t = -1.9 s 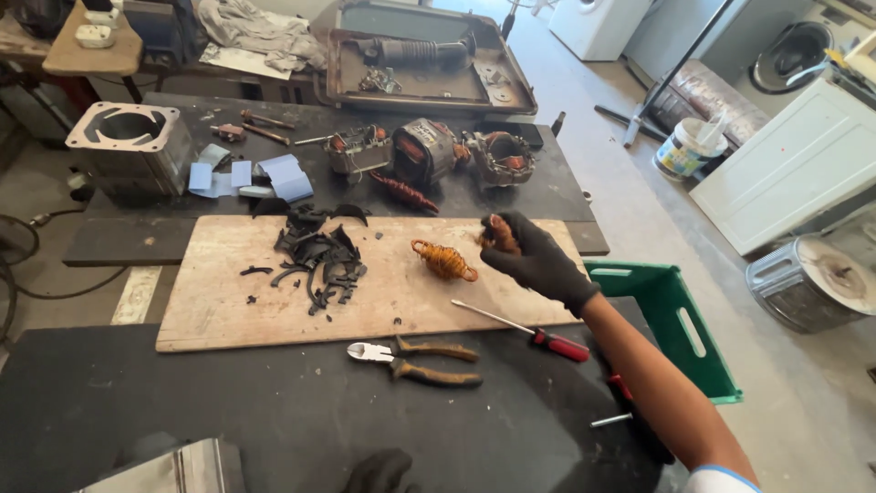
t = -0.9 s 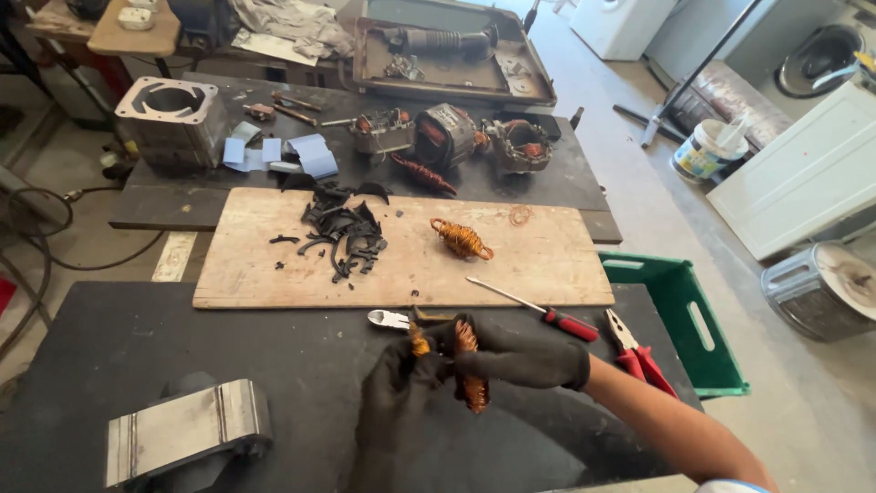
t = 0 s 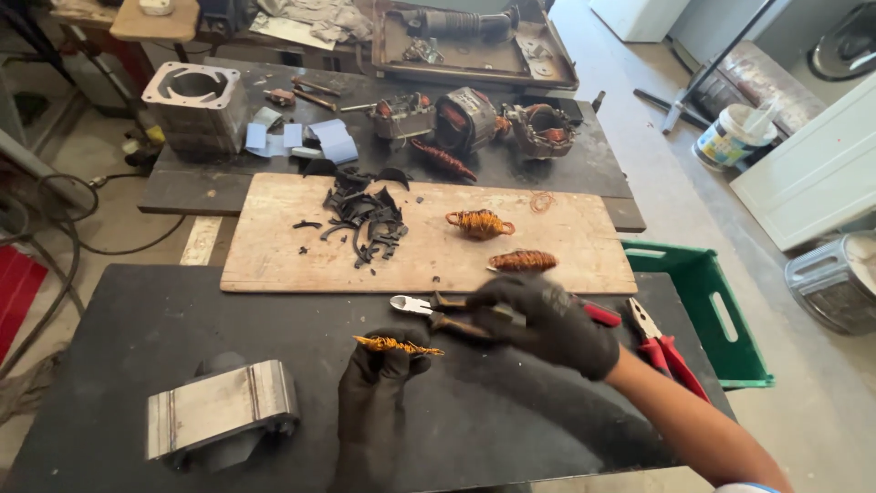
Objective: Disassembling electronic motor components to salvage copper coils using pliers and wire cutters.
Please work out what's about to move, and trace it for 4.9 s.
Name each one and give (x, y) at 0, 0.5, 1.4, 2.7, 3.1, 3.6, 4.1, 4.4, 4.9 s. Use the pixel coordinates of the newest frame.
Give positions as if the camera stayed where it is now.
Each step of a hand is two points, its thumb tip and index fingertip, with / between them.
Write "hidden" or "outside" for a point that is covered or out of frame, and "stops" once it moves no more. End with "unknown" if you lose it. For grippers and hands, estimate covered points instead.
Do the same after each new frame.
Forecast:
thin bright orange copper wire bundle: (397, 346) (441, 384) (412, 406) outside outside outside outside outside outside
left hand: (401, 348)/(402, 335) (451, 381)/(450, 372) (423, 408)/(419, 397) outside outside outside outside outside outside
right hand: (477, 318)/(466, 306) (478, 378)/(476, 380) (528, 373)/(496, 362) outside outside outside outside outside/(450, 487) outside

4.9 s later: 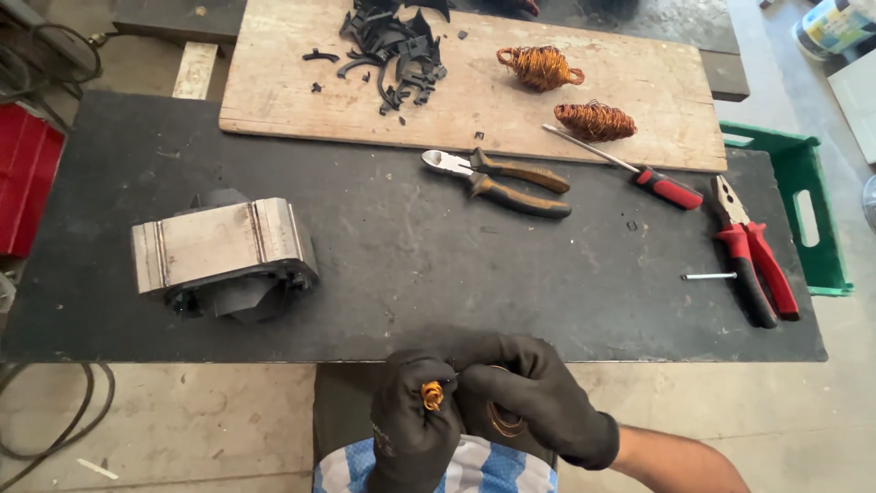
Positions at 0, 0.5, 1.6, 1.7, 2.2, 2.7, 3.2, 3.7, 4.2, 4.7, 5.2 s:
thin bright orange copper wire bundle: (433, 394) (425, 356) (438, 368) (435, 371) (427, 364) (422, 352) (429, 356) (438, 385) (440, 368) (397, 318) (417, 334)
loose tangled copper wire strand: (504, 415) (498, 401) (508, 415) (498, 411) (492, 387) (486, 364) (485, 376) (505, 403) (490, 367) (402, 267) (403, 307)
left hand: (443, 377)/(447, 375) (447, 365)/(449, 355) (450, 371)/(449, 362) (444, 372)/(428, 384) (440, 383)/(426, 400) (442, 366)/(433, 346) (441, 372)/(442, 355) (450, 377)/(452, 378) (459, 373)/(456, 354) (414, 321)/(423, 302) (444, 338)/(435, 364)
right hand: (468, 375)/(452, 371) (466, 363)/(465, 363) (468, 368)/(477, 380) (466, 375)/(475, 377) (467, 385)/(443, 373) (464, 358)/(462, 351) (464, 374)/(451, 360) (463, 376)/(470, 382) (466, 355)/(467, 370) (508, 368)/(506, 346) (484, 350)/(486, 316)

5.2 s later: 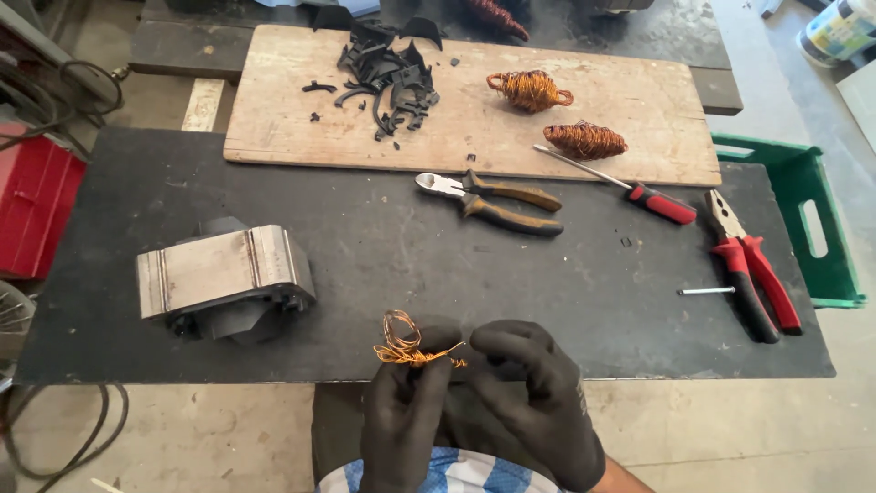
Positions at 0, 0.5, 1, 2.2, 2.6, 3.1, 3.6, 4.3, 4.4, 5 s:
thin bright orange copper wire bundle: (415, 357) (436, 363) (406, 351) (419, 363) (428, 374) (430, 399) (405, 413) (404, 427) (407, 430) (436, 412)
loose tangled copper wire strand: (401, 330) (443, 340) (466, 346) (495, 406) (492, 400) (447, 375) (445, 387) (470, 385) (470, 386) (484, 374)
left hand: (442, 361)/(433, 387) (449, 373)/(430, 403) (428, 370)/(430, 372) (441, 376)/(443, 376) (450, 377)/(450, 364) (451, 395)/(430, 375) (436, 390)/(417, 393) (439, 387)/(414, 423) (442, 387)/(418, 428) (454, 394)/(447, 411)
right hand: (479, 373)/(480, 339) (488, 347)/(481, 288) (510, 348)/(474, 315) (481, 374)/(465, 356) (463, 370)/(462, 381) (459, 382)/(455, 358) (463, 391)/(453, 374) (455, 405)/(453, 377) (458, 407)/(454, 376) (468, 388)/(461, 370)

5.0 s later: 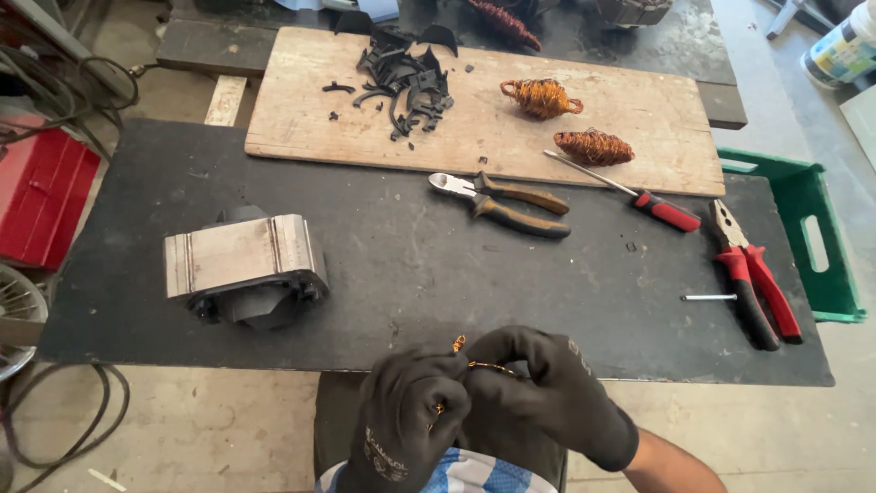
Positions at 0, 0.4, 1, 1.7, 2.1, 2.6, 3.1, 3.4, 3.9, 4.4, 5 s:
thin bright orange copper wire bundle: (442, 401) (420, 406) (444, 399) (446, 405) (453, 410) (445, 378) (423, 347) (430, 356) (429, 355) (435, 359) (436, 365)
loose tangled copper wire strand: (490, 367) (463, 360) hidden hidden hidden (459, 356) (451, 361) hidden hidden hidden (467, 367)
left hand: (461, 384)/(453, 401) (452, 382)/(445, 397) (454, 390)/(441, 393) (452, 393)/(440, 392) (457, 385)/(442, 387) (463, 388)/(455, 362) (445, 368)/(430, 345) (445, 368)/(436, 350) (446, 367)/(433, 362) (456, 366)/(442, 372) (447, 377)/(447, 372)
right hand: (474, 380)/(468, 363) (474, 383)/(472, 353) (497, 376)/(477, 359) (499, 381)/(476, 374) (503, 363)/(477, 371) (468, 363)/(468, 343) (479, 367)/(461, 356) (473, 377)/(457, 362) (485, 359)/(482, 358) (475, 375)/(487, 365) (469, 379)/(457, 353)

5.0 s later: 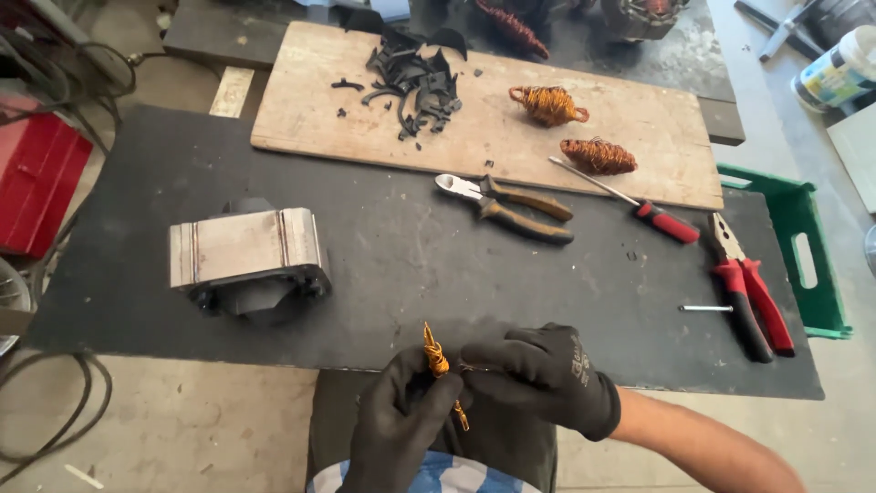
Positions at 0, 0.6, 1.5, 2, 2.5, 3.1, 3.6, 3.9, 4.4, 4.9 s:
thin bright orange copper wire bundle: (439, 364) (435, 363) (451, 353) (471, 367) (465, 359) (496, 393) (494, 390) (493, 388) (398, 373) (416, 368)
loose tangled copper wire strand: (472, 367) (469, 371) (467, 371) hidden hidden (482, 373) (514, 353) (534, 340) (488, 326) (509, 314)
left hand: (451, 377)/(450, 371) (450, 376)/(447, 361) (457, 376)/(450, 338) (466, 385)/(469, 353) (455, 381)/(450, 349) (461, 404)/(475, 377) (446, 391)/(464, 360) (462, 394)/(475, 370) (376, 383)/(381, 364) (369, 400)/(400, 360)
right hand: (474, 379)/(463, 352) (475, 373)/(472, 351) (486, 386)/(469, 361) (502, 368)/(484, 345) (462, 356)/(456, 348) (498, 361)/(482, 352) (500, 387)/(478, 367) (510, 353)/(518, 355) (564, 300)/(566, 296) (620, 292)/(639, 284)

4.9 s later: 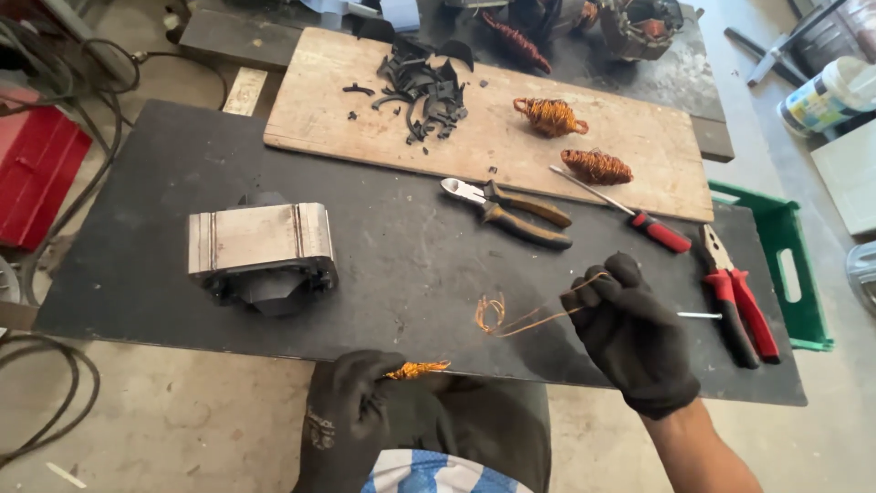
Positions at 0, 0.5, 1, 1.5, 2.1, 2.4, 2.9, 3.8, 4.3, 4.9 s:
thin bright orange copper wire bundle: (413, 370) (408, 361) (446, 387) (434, 393) (454, 413) (504, 431) (510, 418) (477, 394) (458, 405) (466, 395)
loose tangled copper wire strand: (506, 318) (491, 296) (519, 321) (468, 368) (518, 366) (527, 378) (509, 377) (493, 371) (479, 400) (452, 389)
left hand: (366, 400)/(399, 360) (386, 368)/(402, 353) (425, 398)/(444, 394) (443, 396)/(443, 409) (465, 420)/(464, 427) (506, 434)/(514, 427) (510, 424)/(528, 406) (469, 389)/(473, 423) (432, 410)/(459, 379) (451, 400)/(452, 349)
right hand: (614, 298)/(631, 292) (564, 308)/(567, 268) (520, 300)/(506, 292) (514, 344)/(510, 320) (532, 367)/(554, 375) (534, 381)/(545, 383) (530, 389)/(517, 360) (515, 365)/(489, 330) (513, 391)/(511, 375) (497, 371)/(491, 361)

